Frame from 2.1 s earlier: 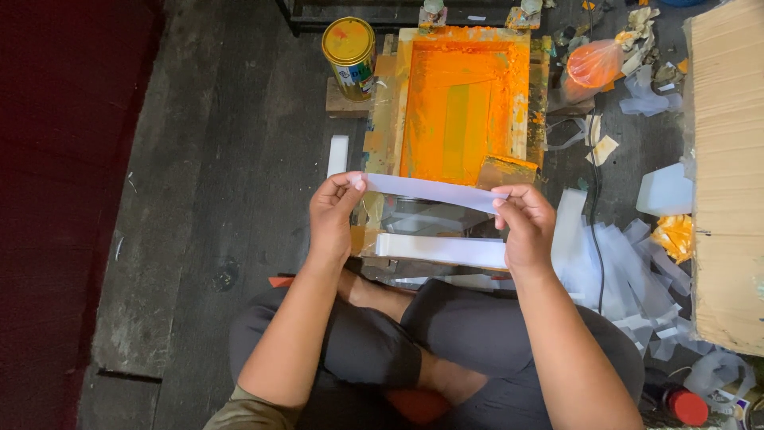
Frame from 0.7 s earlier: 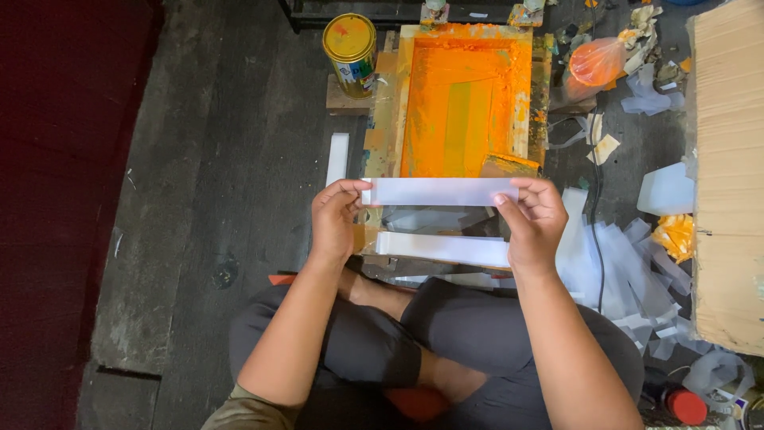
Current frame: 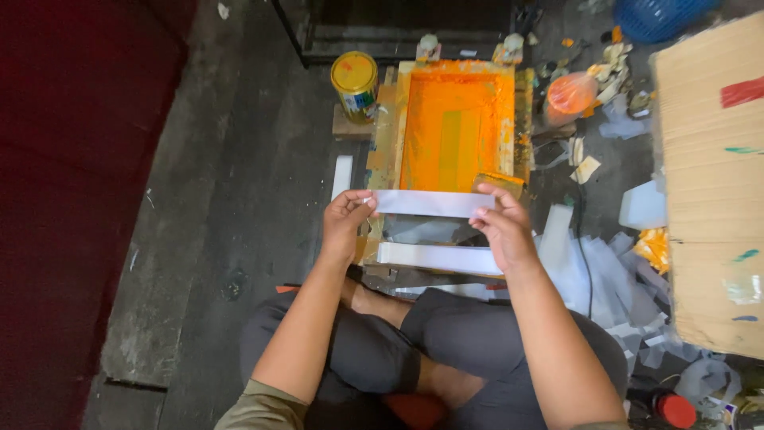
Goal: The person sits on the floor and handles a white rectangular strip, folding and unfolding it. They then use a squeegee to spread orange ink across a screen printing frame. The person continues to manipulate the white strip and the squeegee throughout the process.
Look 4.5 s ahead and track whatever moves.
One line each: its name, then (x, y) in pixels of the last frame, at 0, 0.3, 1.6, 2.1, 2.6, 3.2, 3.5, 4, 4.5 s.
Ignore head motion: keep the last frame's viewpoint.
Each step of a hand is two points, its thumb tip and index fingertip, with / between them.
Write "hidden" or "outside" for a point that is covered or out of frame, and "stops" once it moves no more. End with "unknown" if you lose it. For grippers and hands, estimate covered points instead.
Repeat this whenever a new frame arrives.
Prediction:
translucent white strip: (431, 203) (439, 220) (452, 299) (454, 286) (467, 297) (469, 311) (470, 299) (431, 248) (412, 241)
left hand: (373, 202)/(370, 194) (377, 219)/(374, 210) (390, 291)/(391, 272) (397, 286)/(400, 271) (404, 295)/(409, 279) (410, 303)/(414, 289) (411, 305)/(414, 288) (375, 238)/(372, 234) (360, 232)/(356, 223)
right hand: (479, 210)/(483, 185) (476, 231)/(464, 201) (444, 299)/(433, 306) (441, 282)/(435, 290) (427, 297)/(422, 298) (414, 308)/(408, 312) (419, 292)/(411, 277) (464, 245)/(459, 230) (462, 245)/(454, 230)

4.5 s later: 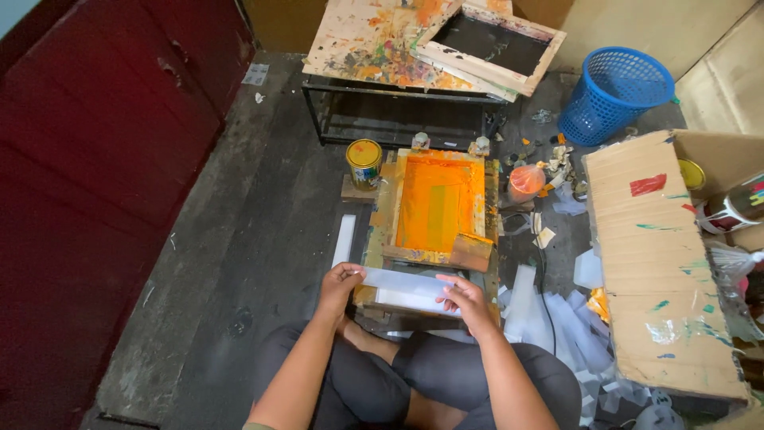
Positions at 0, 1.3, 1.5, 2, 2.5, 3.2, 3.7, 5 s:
translucent white strip: (406, 283) (367, 297) (369, 296) (389, 287) (373, 275) (395, 282) (418, 284) (419, 298)
left hand: (365, 274)/(362, 267) (409, 316)/(408, 303) (404, 312)/(402, 300) (384, 285)/(374, 279) (364, 272)/(359, 271) (355, 268)/(354, 267) (377, 295)/(376, 283) (410, 322)/(413, 320)
right hand: (445, 287)/(439, 276) (406, 312)/(405, 305) (408, 310)/(408, 304) (426, 301)/(425, 296) (429, 302)/(433, 279) (430, 299)/(432, 302) (460, 280)/(461, 281) (451, 261)/(441, 224)

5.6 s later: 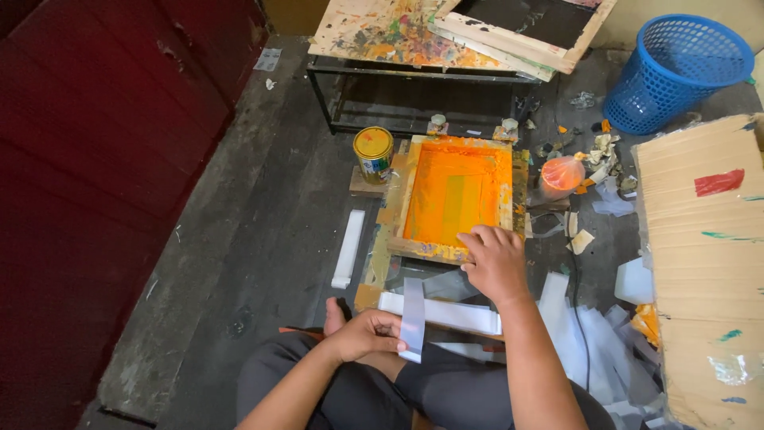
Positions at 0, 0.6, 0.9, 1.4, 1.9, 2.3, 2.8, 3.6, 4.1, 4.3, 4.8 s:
translucent white strip: (413, 319) (453, 242) (451, 222) (445, 217) stops
wooden squeegee: (492, 248) (513, 198) (512, 197) (512, 199) (512, 200) (511, 200) (510, 201) (511, 202) (510, 202) (511, 202) (503, 224)
orange-inked wooden screen printing frame: (457, 196) (457, 172) (456, 172) (458, 173) (458, 174) (457, 174) (457, 174) (459, 175) (458, 175) (458, 175) (459, 184)
left hand: (407, 346)/(415, 340) (433, 274)/(436, 256) (443, 286)/(440, 270) (455, 298)/(446, 266) (454, 298)/(444, 269) (454, 297)/(444, 269) (453, 296)/(443, 268) (456, 301)/(450, 274) (461, 305)/(456, 276) (464, 293)/(463, 269) (418, 249)/(400, 215)
right hand: (466, 264)/(460, 237) (477, 218)/(482, 200) (476, 220)/(481, 202) (477, 222)/(481, 204) (476, 224)/(481, 206) (477, 225)/(481, 208) (477, 227)/(482, 209) (477, 227)/(482, 210) (476, 227)/(482, 210) (476, 228)/(482, 210) (472, 242)/(485, 217)

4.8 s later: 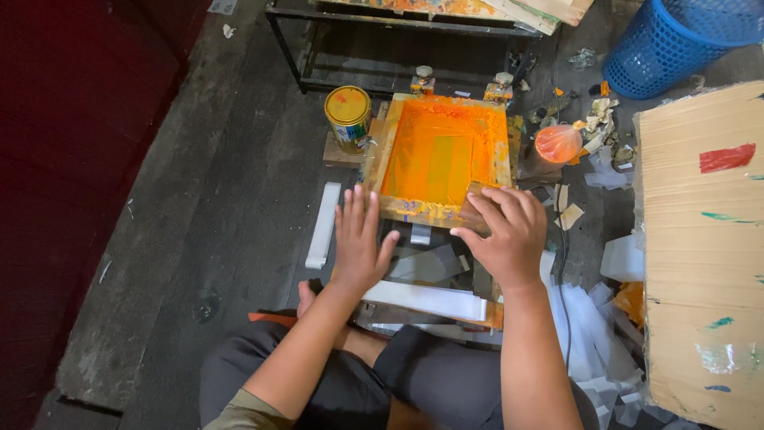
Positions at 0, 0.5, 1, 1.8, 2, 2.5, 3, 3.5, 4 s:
wooden squeegee: (492, 205) (477, 229) (476, 231) (472, 234) (457, 207) (445, 184) (441, 227) (450, 169) (442, 200)
orange-inked wooden screen printing frame: (444, 156) (443, 171) stops
left hand: (396, 233)/(376, 195) (396, 236)/(373, 199) (397, 242)/(377, 201) (394, 232)/(382, 199) (393, 236)/(383, 199) (409, 236)/(385, 197) (411, 250)/(381, 199) (413, 260)/(384, 199) (408, 252)/(382, 198)
right hand: (457, 226)/(472, 199) (451, 252)/(450, 215) (448, 261)/(448, 208) (462, 242)/(454, 226) (455, 209)/(446, 202) (443, 196)/(429, 166) (435, 238)/(421, 224) (444, 179)/(437, 173) (439, 214)/(424, 182)

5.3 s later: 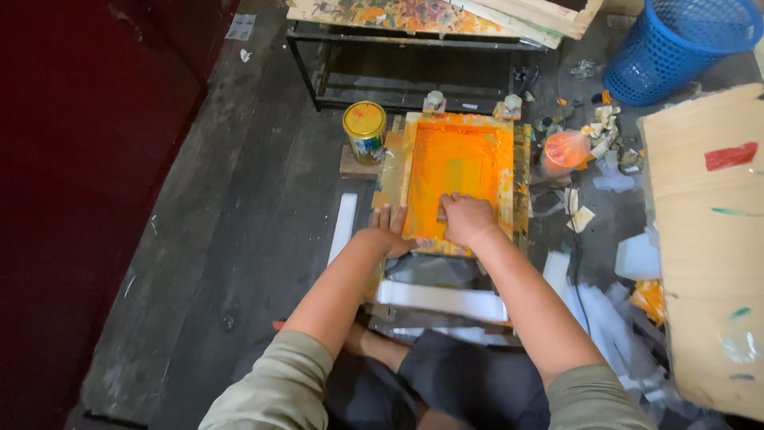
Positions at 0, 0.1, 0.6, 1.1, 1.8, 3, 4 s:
wooden squeegee: (457, 213) (457, 230) (462, 182) (459, 197) (458, 176) stops
left hand: (422, 239)/(403, 206) (419, 241)/(403, 207) (428, 244)/(404, 210) (426, 243)/(402, 207) (427, 263)/(404, 207) stops
right hand: (453, 227)/(444, 201) (455, 244)/(445, 231) (457, 191)/(452, 186) (449, 208)/(447, 199) (454, 186)/(450, 184) stops

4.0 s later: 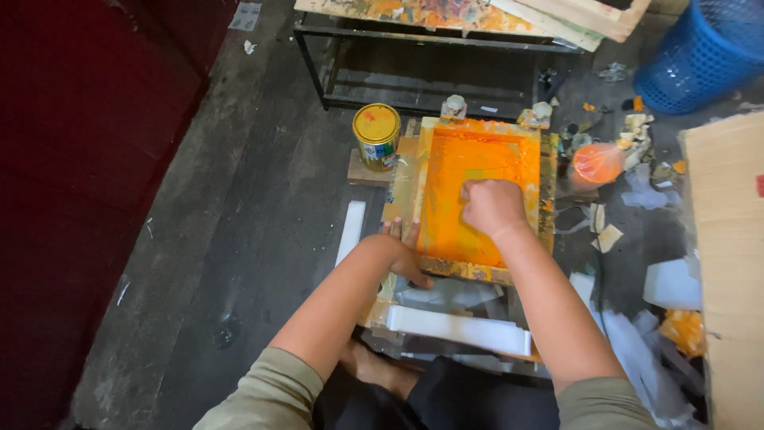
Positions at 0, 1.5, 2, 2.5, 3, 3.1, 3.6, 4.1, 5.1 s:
translucent white strip: hidden hidden hidden hidden hidden hidden (465, 273) (464, 245) (444, 301)
wooden squeegee: (480, 193) (479, 239) (550, 283) (530, 264) (532, 265) (532, 265) (550, 243) (566, 220) (547, 244)
orange-inked wooden screen printing frame: (477, 196) (477, 196) (477, 196) (477, 196) (481, 202) (481, 202) (482, 192) (489, 178) (486, 192)
left hand: (437, 289)/(417, 222) (438, 287)/(417, 221) (430, 288)/(414, 223) (415, 286)/(415, 222) (415, 290)/(398, 219) (417, 292)/(389, 223) (431, 297)/(419, 274) (460, 285)/(465, 256) (380, 281)/(387, 277)
right hand: (471, 204)/(469, 200) (471, 255)/(462, 228) (551, 285)/(532, 262) (523, 281)/(512, 246) (503, 295)/(503, 249) (501, 292)/(504, 245) (508, 268)/(518, 250) (521, 249)/(543, 225) (511, 270)/(529, 244)

